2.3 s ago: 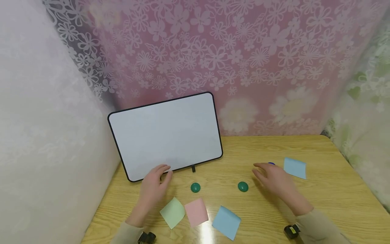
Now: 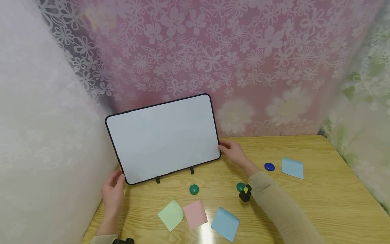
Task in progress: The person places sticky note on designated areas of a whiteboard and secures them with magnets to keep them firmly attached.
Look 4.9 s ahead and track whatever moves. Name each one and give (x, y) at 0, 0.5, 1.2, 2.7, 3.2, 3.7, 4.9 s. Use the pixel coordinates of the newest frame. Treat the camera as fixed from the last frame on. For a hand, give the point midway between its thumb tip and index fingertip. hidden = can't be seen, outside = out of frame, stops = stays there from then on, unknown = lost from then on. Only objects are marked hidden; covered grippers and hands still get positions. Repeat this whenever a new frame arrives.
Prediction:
black-framed whiteboard: (165, 139) (165, 139) (165, 139) (187, 133) (197, 131) (206, 129) (211, 129)
left hand: (126, 171) (128, 171) (128, 171) (148, 159) (156, 155) (164, 153) (169, 152)
right hand: (222, 144) (222, 144) (222, 145) (242, 147) (251, 148) (259, 148) (265, 150)

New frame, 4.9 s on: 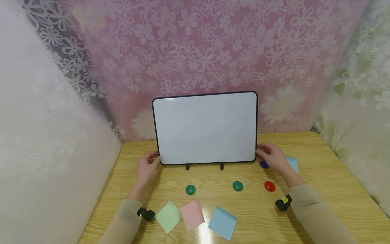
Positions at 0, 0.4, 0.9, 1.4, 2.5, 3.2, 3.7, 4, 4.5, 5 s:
left hand: (164, 154) (163, 156) (162, 161) (164, 167) (177, 193) (179, 199) (178, 202) stops
right hand: (260, 148) (261, 150) (264, 153) (267, 156) (272, 176) (274, 185) (274, 187) stops

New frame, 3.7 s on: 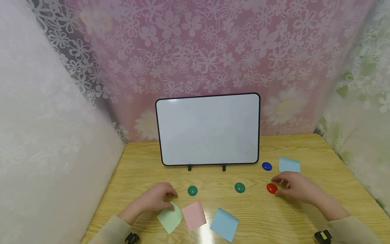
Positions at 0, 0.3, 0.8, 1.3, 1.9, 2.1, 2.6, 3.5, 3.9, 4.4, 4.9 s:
light green sticky note: (170, 218) (170, 218) (170, 218) (170, 217) (171, 217) (170, 217) (171, 217) (170, 218) (170, 216) (169, 212) (168, 206)
left hand: (180, 202) (181, 203) (180, 204) (180, 205) (179, 206) (179, 206) (179, 206) (178, 206) (177, 205) (176, 201) (175, 195)

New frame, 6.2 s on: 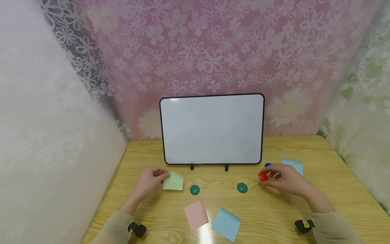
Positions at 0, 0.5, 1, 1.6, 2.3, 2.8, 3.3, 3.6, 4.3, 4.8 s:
light green sticky note: (174, 181) (177, 174) (180, 170) (186, 163) (188, 156) (189, 148) (190, 140) (189, 135) (187, 129) (185, 123)
red round magnet: (263, 177) (254, 169) (246, 166) (230, 162) (221, 158) (213, 154) (209, 145) (203, 139) (195, 128) (190, 123)
left hand: (174, 173) (178, 167) (180, 162) (185, 156) (188, 149) (189, 142) (189, 134) (188, 128) (187, 122) (184, 116)
right hand: (266, 178) (257, 171) (250, 168) (234, 164) (224, 160) (217, 156) (211, 147) (207, 141) (199, 130) (193, 123)

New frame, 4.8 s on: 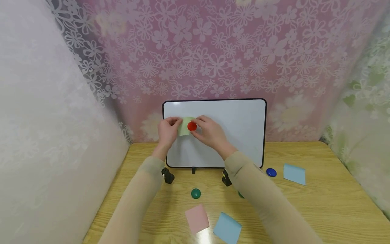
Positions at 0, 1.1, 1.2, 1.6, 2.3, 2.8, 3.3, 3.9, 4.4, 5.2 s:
red round magnet: (192, 126) (189, 117) stops
left hand: (186, 119) (186, 116) (186, 115) (185, 115) (186, 115) (186, 116) (186, 116) (183, 117) (181, 123) (186, 145)
right hand: (195, 127) (193, 118) (192, 117) (192, 117) (191, 117) (191, 117) (191, 117) (196, 118) (206, 125) (228, 139)

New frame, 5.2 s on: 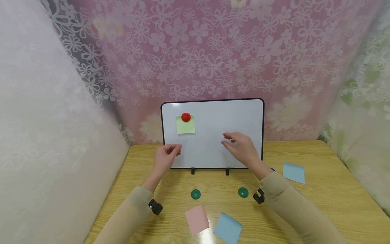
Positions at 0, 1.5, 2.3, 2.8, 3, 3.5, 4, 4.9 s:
left hand: (185, 146) (191, 180) (202, 197) (206, 203) (206, 204) (206, 209) stops
right hand: (226, 139) (251, 161) (263, 169) (273, 168) (272, 169) (272, 170) stops

